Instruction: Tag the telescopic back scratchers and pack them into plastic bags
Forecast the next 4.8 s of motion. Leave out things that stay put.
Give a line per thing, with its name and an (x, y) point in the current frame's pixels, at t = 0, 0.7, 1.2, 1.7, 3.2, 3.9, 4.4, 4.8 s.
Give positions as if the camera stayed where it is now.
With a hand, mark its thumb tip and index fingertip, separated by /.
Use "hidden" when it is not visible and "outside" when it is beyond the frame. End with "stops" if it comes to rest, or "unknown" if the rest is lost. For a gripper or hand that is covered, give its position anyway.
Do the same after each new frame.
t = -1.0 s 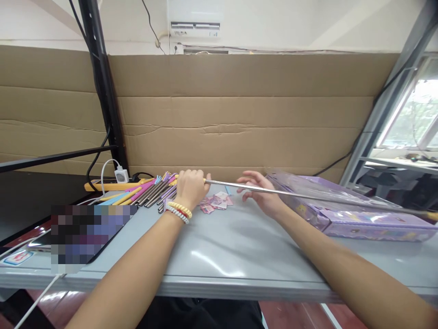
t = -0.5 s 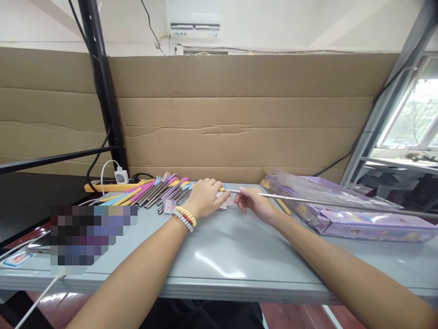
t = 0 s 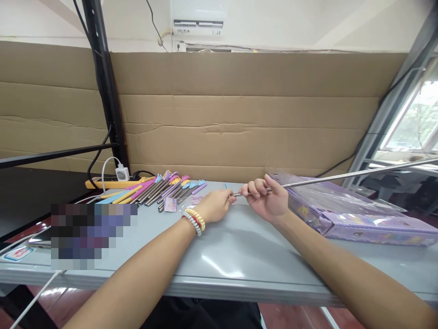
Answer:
telescopic back scratcher with yellow claw: (322, 179) (324, 182) (325, 184) (326, 172) (305, 147) (299, 133) (303, 131) (303, 127)
left hand: (234, 197)/(233, 203) (240, 196)/(235, 208) (245, 200)/(239, 209) (250, 203)/(240, 217) (238, 193)/(232, 202) (233, 192)/(231, 198) (236, 191)/(234, 200) (235, 188)/(231, 204)
right hand: (263, 176)/(267, 196) (253, 193)/(258, 202) (256, 181)/(263, 202) (262, 187)/(270, 199) (245, 167)/(258, 181) (236, 172)/(250, 184) (234, 173)/(251, 184) (234, 175)/(251, 183)

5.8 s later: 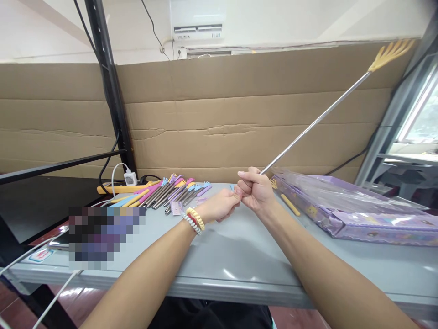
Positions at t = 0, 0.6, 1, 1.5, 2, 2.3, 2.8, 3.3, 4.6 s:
telescopic back scratcher with yellow claw: (301, 135) (310, 126) (306, 132) (306, 138) (302, 135) (305, 133) (311, 132) (303, 138) (311, 135)
left hand: (246, 189)/(233, 207) (241, 190)/(234, 205) (248, 185)/(238, 204) (248, 186)/(242, 210) (243, 191)/(237, 207) (245, 192)/(234, 206) (246, 189)/(231, 204) (237, 184)/(229, 199) (243, 196)/(241, 205)

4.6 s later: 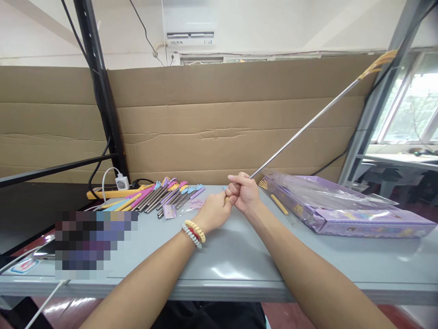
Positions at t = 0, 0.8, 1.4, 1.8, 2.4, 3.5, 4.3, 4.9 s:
telescopic back scratcher with yellow claw: (293, 138) (286, 143) (288, 141) (287, 137) (287, 136) (292, 137) (287, 151) (287, 157)
left hand: (234, 197)/(233, 206) (235, 197)/(232, 209) (234, 196)/(230, 207) (237, 192)/(230, 209) (235, 193)/(230, 205) (236, 192)/(233, 205) (239, 202)/(229, 209) (233, 213)/(232, 210)
right hand: (228, 177)/(246, 186) (230, 175)/(246, 185) (234, 173)/(246, 185) (232, 173)/(245, 186) (234, 172)/(248, 186) (237, 171)/(250, 186) (252, 168)/(258, 181) (267, 164)/(268, 178)

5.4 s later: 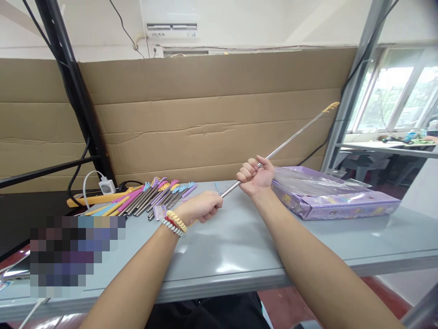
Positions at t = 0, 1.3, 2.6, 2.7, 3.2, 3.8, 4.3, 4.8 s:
telescopic back scratcher with yellow claw: (274, 153) (265, 135) (247, 132) (248, 135) (247, 135) (268, 149) (268, 156) (239, 176)
yellow handle grip: hidden (203, 188) hidden hidden hidden (140, 214) stops
left hand: (223, 209)/(221, 205) (209, 188)/(212, 181) (160, 191)/(155, 192) (158, 193)/(153, 194) (159, 196)/(155, 197) (196, 189)/(199, 187) (205, 192)/(194, 203) (166, 181)/(161, 191)
right hand: (256, 157)/(258, 170) (233, 168)/(242, 177) (223, 174)/(236, 179) (223, 174)/(236, 179) (228, 166)/(233, 177) (225, 166)/(224, 178) (219, 169)/(212, 180) (269, 159)/(264, 161)

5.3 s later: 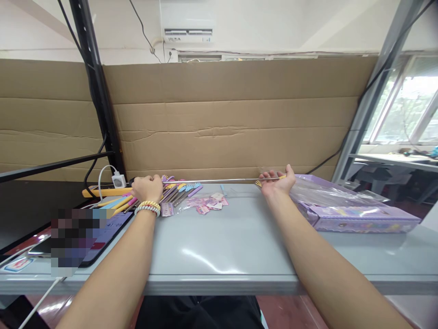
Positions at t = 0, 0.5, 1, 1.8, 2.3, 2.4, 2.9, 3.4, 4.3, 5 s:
telescopic back scratcher with yellow claw: (216, 180) (213, 178) (214, 178) (212, 180) (208, 187) (208, 188) (207, 201) (201, 195) (150, 175) (158, 186)
left hand: (154, 177)/(155, 181) (142, 176)/(146, 178) (165, 176)/(162, 184) (189, 178)/(189, 192) (183, 177)/(181, 189) (184, 177)/(181, 191) (208, 188)/(200, 205) (201, 187)/(193, 200) (147, 179)/(144, 185) (157, 191)/(154, 191)
right hand: (287, 167)/(280, 172) (287, 169)/(278, 171) (271, 164)/(257, 166) (239, 165)/(222, 174) (239, 169)/(241, 172) (236, 173)/(236, 175) (217, 194)/(214, 200) (211, 198)/(209, 202) (218, 184)/(219, 184) (212, 194)/(212, 195)

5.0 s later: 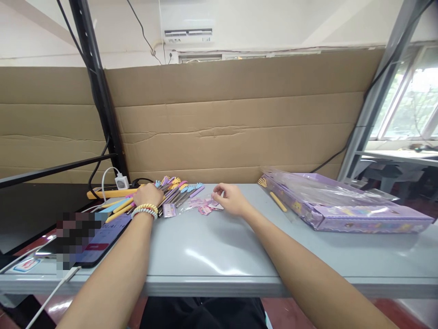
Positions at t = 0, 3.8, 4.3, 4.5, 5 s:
yellow back scratcher in clear plastic bag: (272, 195) hidden (235, 192) (217, 203) (208, 198)
left hand: (159, 192)/(156, 192) (187, 189)/(191, 189) (191, 194)/(195, 180) (197, 201)/(201, 181) (195, 199)/(196, 197)

